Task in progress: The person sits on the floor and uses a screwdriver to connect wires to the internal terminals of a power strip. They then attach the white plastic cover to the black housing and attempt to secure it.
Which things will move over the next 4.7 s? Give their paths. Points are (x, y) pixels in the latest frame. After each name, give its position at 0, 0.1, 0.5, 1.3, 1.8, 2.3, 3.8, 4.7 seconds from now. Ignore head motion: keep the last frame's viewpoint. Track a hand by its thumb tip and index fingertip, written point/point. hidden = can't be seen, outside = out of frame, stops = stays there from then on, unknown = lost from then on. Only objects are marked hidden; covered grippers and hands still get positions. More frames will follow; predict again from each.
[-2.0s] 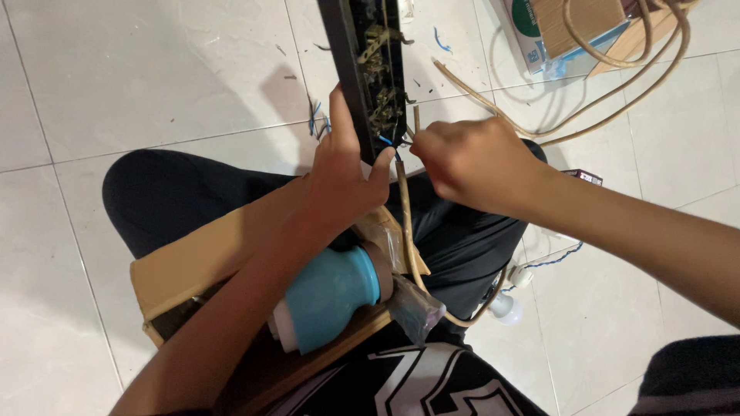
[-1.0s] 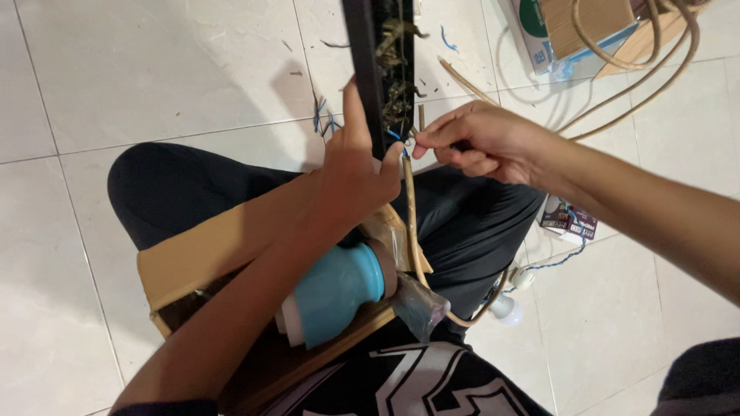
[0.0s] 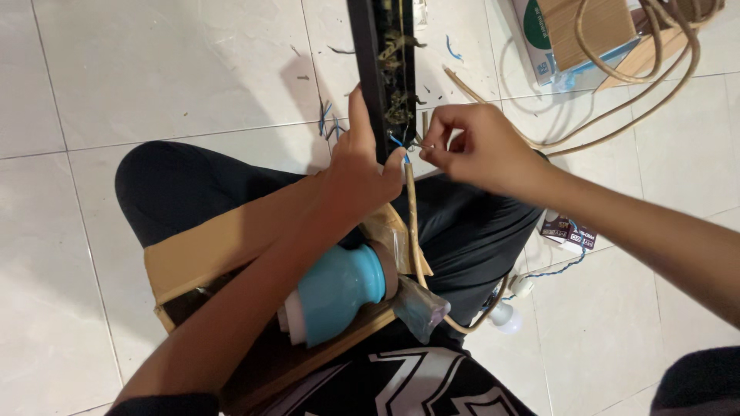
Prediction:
black power strip housing: (385, 66) (381, 66) (392, 64) (399, 66) (275, 55) (282, 24) (283, 87) (293, 87)
black-handled screwdriver: (437, 148) (418, 142) (450, 153) (450, 157) (460, 101) (376, 93) (412, 150) (341, 182)
left hand: (398, 152)/(355, 82) (398, 149)/(358, 77) (398, 154)/(359, 87) (395, 157)/(363, 84) (348, 144)/(315, 86) (366, 142)/(313, 67) (210, 65)/(317, 80) (245, 76)/(280, 71)
right hand: (426, 153)/(435, 155) (441, 154)/(437, 149) (421, 150)/(432, 158) (424, 148)/(426, 154) (447, 79)/(450, 99) (373, 97)/(373, 94) (357, 144)/(360, 137) (356, 166)/(326, 157)

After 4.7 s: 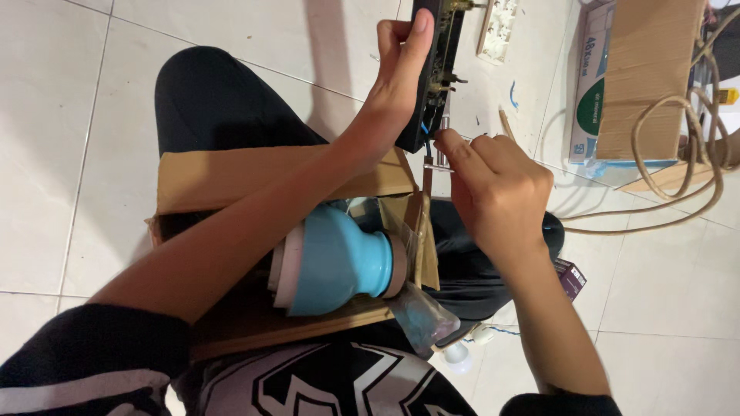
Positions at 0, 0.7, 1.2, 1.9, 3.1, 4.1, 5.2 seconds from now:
black power strip housing: (437, 64) (416, 64) (410, 68) (428, 74) stops
black-handled screwdriver: (444, 168) (468, 129) (464, 130) (452, 162) (470, 168) (466, 169) (479, 175)
left hand: (414, 32)/(421, 45) (384, 20)/(444, 48) (379, 31)/(428, 67) (403, 37)/(419, 57) (406, 34)/(420, 54) (413, 42)/(425, 61) (410, 50)/(422, 63)
right hand: (463, 158)/(445, 138) (454, 135)/(450, 137) (445, 134)/(443, 134) (450, 151)/(447, 146) (436, 154)/(441, 144) (431, 153)/(431, 145) (446, 153)/(442, 151)

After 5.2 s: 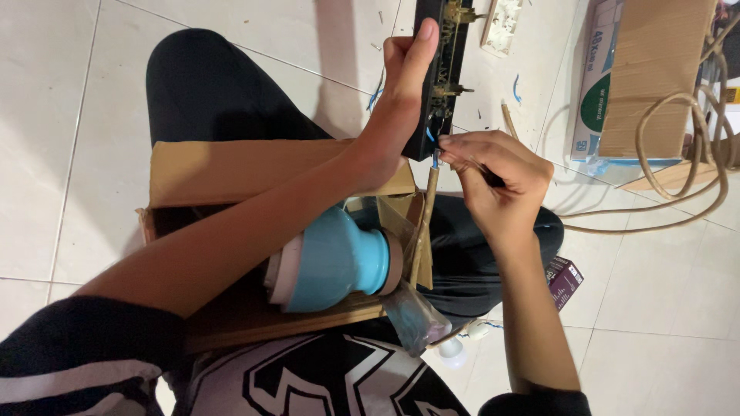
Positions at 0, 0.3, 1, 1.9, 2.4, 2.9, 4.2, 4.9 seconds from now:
black power strip housing: (441, 67) (443, 68) (453, 76) (450, 83) (450, 81) (450, 73) (455, 66) (465, 68)
black-handled screwdriver: (486, 173) (479, 176) (540, 197) (508, 197) (504, 197) (498, 189) (477, 178) (475, 177)
left hand: (421, 39)/(431, 53) (433, 37)/(436, 52) (406, 32)/(479, 57) (414, 28)/(478, 69) (419, 32)/(479, 53) (424, 40)/(440, 30) (440, 46)/(443, 60) (454, 54)/(454, 64)
right hand: (452, 149)/(448, 147) (447, 153)/(444, 148) (527, 197)/(564, 197) (532, 208)/(557, 205) (518, 207)/(543, 192) (504, 197)/(517, 180) (480, 164)/(489, 209) (479, 176)/(482, 200)

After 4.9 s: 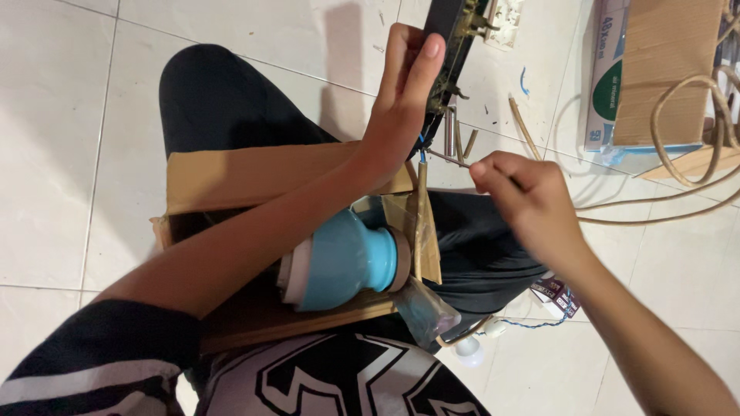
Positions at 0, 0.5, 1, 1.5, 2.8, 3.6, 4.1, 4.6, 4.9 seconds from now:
black power strip housing: (446, 60) (444, 58) (446, 55) outside outside (445, 34) (452, 47) (447, 47) (452, 52)
black-handled screwdriver: (472, 169) (477, 173) (468, 167) (476, 177) (489, 189) (486, 186) (453, 170) (467, 172) (454, 170)
left hand: (431, 47)/(437, 56) (431, 41)/(431, 63) (423, 42)/(426, 63) (412, 58)/(448, 73) (421, 73)/(424, 66) (434, 73)/(406, 49) (447, 63)/(444, 58) (438, 50)/(453, 60) (449, 56)/(447, 51)
right hand: (476, 168)/(481, 192) (465, 180)/(484, 168) (469, 164)/(470, 182) (485, 199)/(493, 188) (461, 173)/(471, 186) (463, 167)/(468, 179) (473, 197)/(467, 179) (456, 171)/(462, 179) (472, 187)/(471, 178)

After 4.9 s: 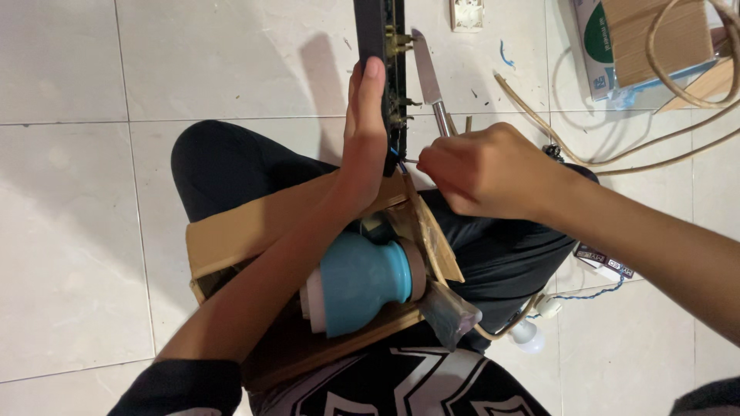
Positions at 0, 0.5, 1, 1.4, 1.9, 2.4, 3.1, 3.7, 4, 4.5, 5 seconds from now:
black-handled screwdriver: (416, 163) (454, 164) (461, 166) (420, 165) (420, 163) (455, 166) (448, 172) (415, 167) (442, 162) (448, 170) (428, 174)
left hand: (369, 65)/(388, 53) (358, 64)/(403, 93) (377, 80)/(390, 59) (367, 73)/(368, 64) (373, 68)/(392, 59) (371, 65)/(383, 48) (373, 72)/(389, 51) (366, 66)/(381, 48) (357, 65)/(386, 49) (376, 74)/(390, 54) (362, 67)/(390, 64)
right hand: (439, 174)/(434, 166) (431, 168)/(439, 166) (426, 169)/(431, 167) (439, 179)/(439, 171) (425, 166)/(427, 162) (422, 169)/(437, 169) (419, 168)/(421, 178) (428, 167)/(427, 160) (427, 169)/(430, 164) (416, 163)/(431, 171) (432, 163)/(428, 166)

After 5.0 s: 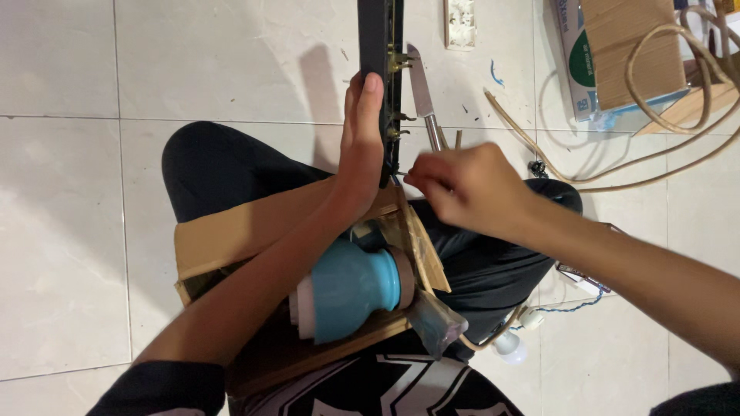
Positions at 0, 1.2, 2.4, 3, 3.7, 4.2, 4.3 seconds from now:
black power strip housing: (380, 60) (379, 63) (376, 60) (369, 59) (405, 67) (340, 28) (337, 32)
black-handled screwdriver: (425, 180) (412, 170) (433, 168) (407, 158) (448, 177) (473, 149) (500, 96)
left hand: (368, 75)/(393, 74) (363, 77)/(392, 71) (366, 74)/(383, 62) (354, 66)/(380, 62) (394, 98)/(397, 64) (334, 87)/(375, 98) (333, 81)/(377, 101)
right hand: (430, 170)/(426, 173) (426, 180)/(423, 169) (419, 172)/(423, 170) (432, 177)/(425, 169) (415, 169)/(421, 187) (450, 127)/(466, 154) (483, 65)/(494, 99)

